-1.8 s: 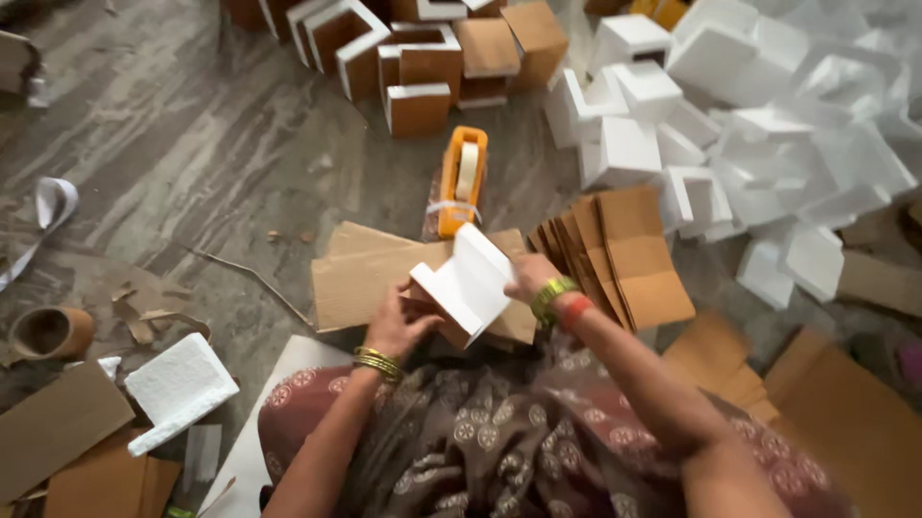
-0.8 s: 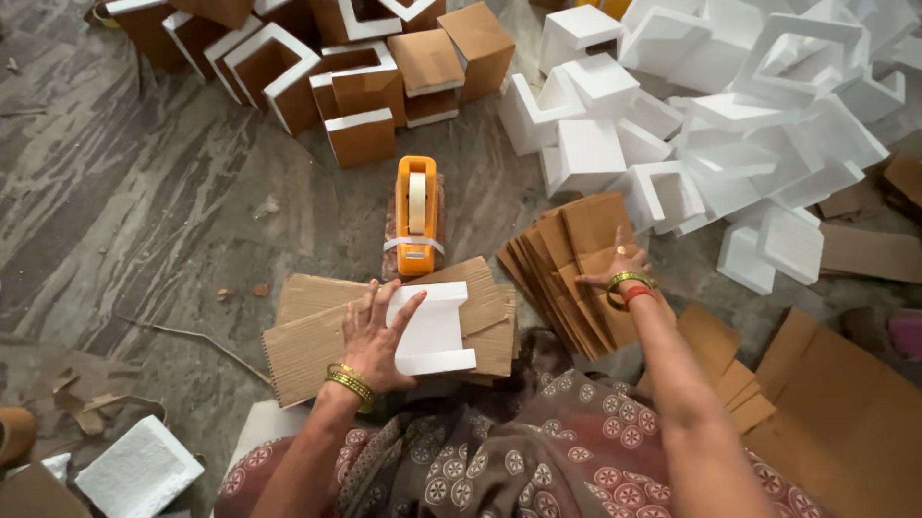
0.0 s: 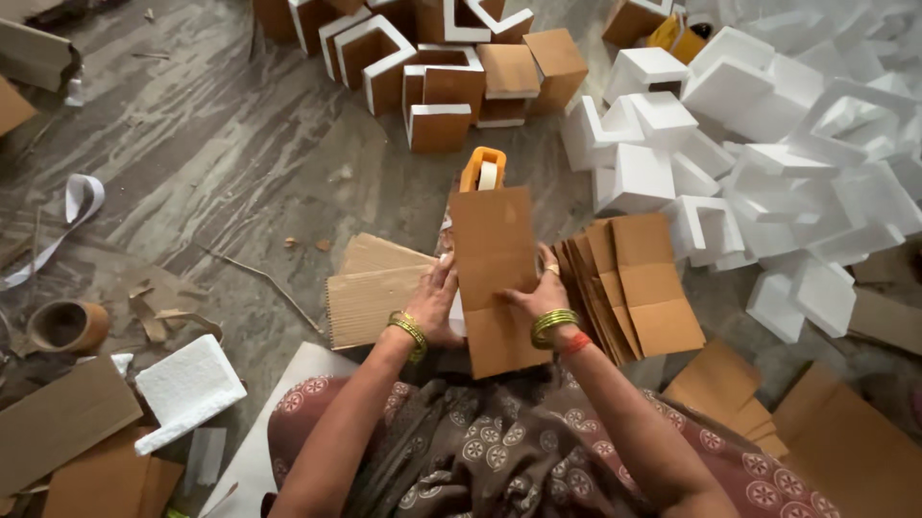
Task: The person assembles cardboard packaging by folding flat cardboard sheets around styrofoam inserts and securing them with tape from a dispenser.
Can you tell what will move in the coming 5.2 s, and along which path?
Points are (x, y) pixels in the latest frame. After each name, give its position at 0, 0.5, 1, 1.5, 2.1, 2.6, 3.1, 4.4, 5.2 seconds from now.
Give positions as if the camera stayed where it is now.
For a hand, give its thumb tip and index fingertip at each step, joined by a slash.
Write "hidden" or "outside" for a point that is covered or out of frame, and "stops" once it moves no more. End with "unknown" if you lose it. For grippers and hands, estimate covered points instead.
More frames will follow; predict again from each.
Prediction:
white U-shaped styrofoam insert: (457, 312) (468, 309) (478, 305) (488, 302) (484, 297) (483, 297) (482, 298) (472, 297) (471, 295)
creased brown cardboard liner: (498, 281) (495, 287) (495, 280) (490, 306) (485, 299) (487, 295) (490, 298) (466, 292) (463, 293)
left hand: (466, 341)/(462, 259) (469, 315)/(461, 258) (458, 316)/(464, 258) (470, 351)/(475, 291) (471, 343)/(474, 284) (472, 342)/(474, 284) (482, 298)/(475, 254) (458, 266)/(478, 248) (460, 267)/(478, 252)
right hand: (496, 294)/(537, 245) (502, 288)/(507, 288) (497, 292)/(502, 293) (504, 300)/(505, 298) (494, 302)/(504, 299) (485, 338)/(473, 315) (484, 335)/(471, 319) (489, 214)/(494, 223) (498, 295)/(496, 297)

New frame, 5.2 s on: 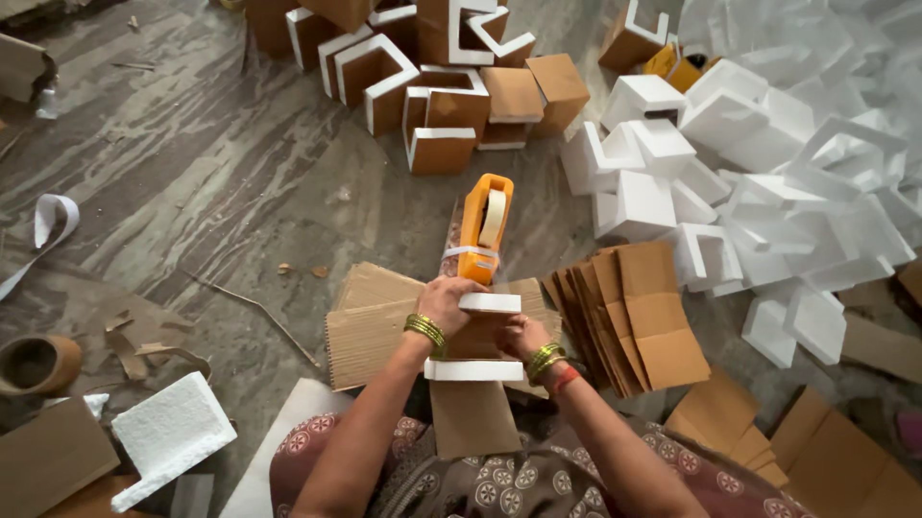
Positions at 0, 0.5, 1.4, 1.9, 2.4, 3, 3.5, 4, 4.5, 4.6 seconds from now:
white U-shaped styrofoam insert: (477, 337) (473, 342) (468, 347) (495, 344) (500, 350) (499, 350) (502, 351) (501, 357) stops
creased brown cardboard liner: (474, 340) (469, 344) (467, 347) (492, 344) (496, 351) (482, 353) (496, 350) stops
long tan cardboard sheet: (474, 417) (465, 425) (461, 425) (477, 422) (485, 430) (485, 426) (486, 429) stops
left hand: (465, 307)/(484, 292) (457, 312)/(478, 296) (455, 317)/(477, 299) (480, 315)/(483, 291) (482, 322)/(490, 298) (479, 330)/(492, 300) (475, 324)/(486, 301) (471, 327)/(481, 306) (463, 318)/(474, 288) (463, 322)/(478, 292)
right hand: (499, 331)/(497, 332) (513, 306)/(520, 299) (478, 284)/(480, 293) (493, 257)/(505, 264) (502, 275)/(499, 284) (489, 346)/(486, 337) (516, 289)/(518, 292) (482, 279)/(487, 289) (473, 299)/(489, 301) (468, 308)/(485, 300)

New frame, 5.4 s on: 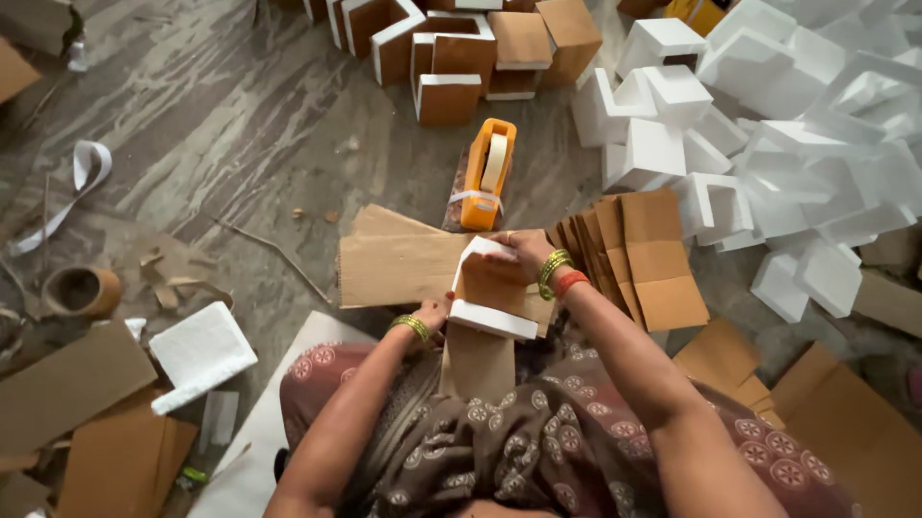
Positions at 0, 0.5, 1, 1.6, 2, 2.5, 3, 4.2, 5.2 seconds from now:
white U-shaped styrofoam insert: (490, 288) (499, 296) (473, 288) (463, 283) (460, 283) (459, 282) (466, 293) (457, 297) (492, 297)
creased brown cardboard liner: (493, 288) (499, 299) (470, 293) (457, 285) (455, 285) (454, 285) (462, 296) (451, 290) (489, 300)
left hand: (455, 295)/(438, 305) (488, 296)/(454, 254) (457, 264)/(485, 237) (450, 257)/(462, 235) (448, 260)/(467, 237) (447, 258)/(467, 236) (446, 264)/(468, 242) (438, 261)/(459, 238) (485, 270)/(487, 247)
right hand: (491, 257)/(490, 245) (515, 266)/(531, 258) (490, 269)/(491, 229) (513, 249)/(499, 231) (479, 205)/(484, 215) (495, 284)/(494, 291) (494, 286)/(496, 285) (472, 240)/(471, 248) (493, 203)/(493, 213)

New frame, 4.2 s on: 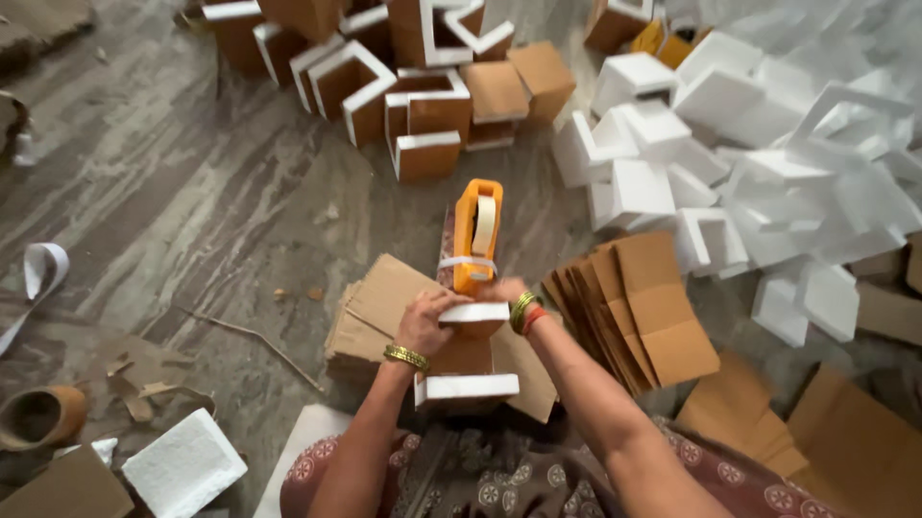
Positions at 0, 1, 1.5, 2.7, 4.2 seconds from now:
white U-shaped styrofoam insert: (468, 353) (507, 357) (511, 353) (503, 364) (502, 396)
creased brown cardboard liner: (464, 355) (504, 359) (491, 357) (497, 366) (497, 395)
left hand: (449, 324)/(469, 298) (497, 328)/(498, 302) (485, 330)/(499, 305) (474, 333)/(483, 311) (483, 355)/(489, 335)
right hand: (478, 285)/(478, 292) (502, 253)/(501, 263) (499, 347)/(497, 349) (479, 280)/(485, 290) (529, 316)/(516, 317)

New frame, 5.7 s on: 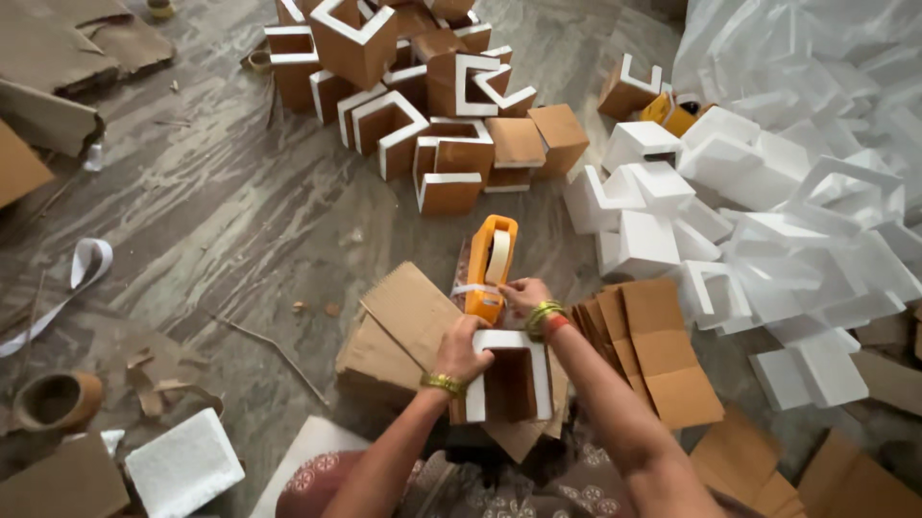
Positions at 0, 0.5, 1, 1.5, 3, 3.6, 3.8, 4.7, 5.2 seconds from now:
creased brown cardboard liner: (510, 383) (509, 372) (510, 361) (514, 361) (498, 390) (498, 405) (496, 403) hidden hidden
long tan cardboard sheet: (458, 406) (457, 398) (459, 407) (458, 407) (442, 427) hidden hidden hidden hidden
long tan cardboard sheet: (418, 319) (418, 319) (418, 319) (418, 319) (418, 319) (418, 319) (418, 319) (459, 375) (464, 386)
left hand: (486, 348)/(486, 324) (486, 340)/(488, 319) (491, 345)/(492, 325) (493, 346)/(488, 326) (472, 354)/(474, 337) (476, 365)/(475, 343) (475, 366)/(471, 342) (407, 326)/(376, 293) (388, 335)/(367, 301)
right hand: (500, 284)/(503, 288) (509, 292)/(506, 295) (508, 375)/(508, 365) (491, 359)/(497, 354) (482, 318)/(489, 327) (501, 351)/(504, 346) (515, 339)/(511, 316) (655, 306)/(670, 271) (608, 254)/(639, 223)

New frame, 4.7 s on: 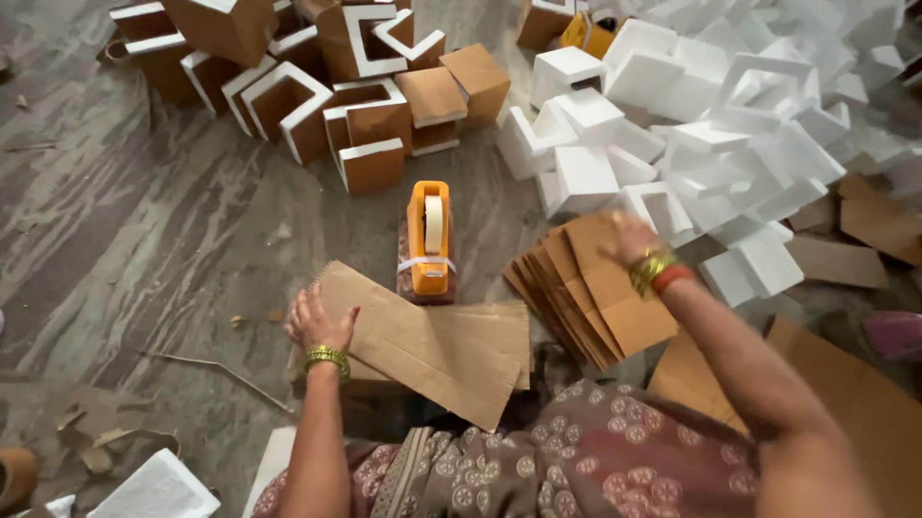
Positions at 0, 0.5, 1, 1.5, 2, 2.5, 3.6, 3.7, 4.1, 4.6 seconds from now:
long tan cardboard sheet: (418, 347) (425, 355) (404, 345) (408, 350) (409, 334) (398, 346) (410, 339) (404, 341) (384, 352) (363, 352)
white U-shaped styrofoam insert: (578, 178) (578, 178) (572, 171) (577, 185) (534, 163) (447, 345) (476, 330) (468, 333) (452, 339) (429, 339)
left hand: (356, 309)/(316, 282) (339, 321)/(309, 292) (306, 336)/(292, 336) (309, 320)/(293, 333) (312, 319)/(295, 327) (328, 340)/(308, 332) (331, 337)/(312, 325) (332, 336)/(312, 322) (339, 336)/(323, 317) (352, 336)/(341, 316)
right hand: (597, 240)/(607, 203) (548, 196)/(574, 159) (557, 181)/(571, 152) (552, 194)/(575, 175) (570, 174)/(583, 147) (505, 343)/(490, 282) (505, 337)/(524, 310) (499, 339)/(516, 311) (482, 346)/(501, 315) (459, 347)/(476, 306)

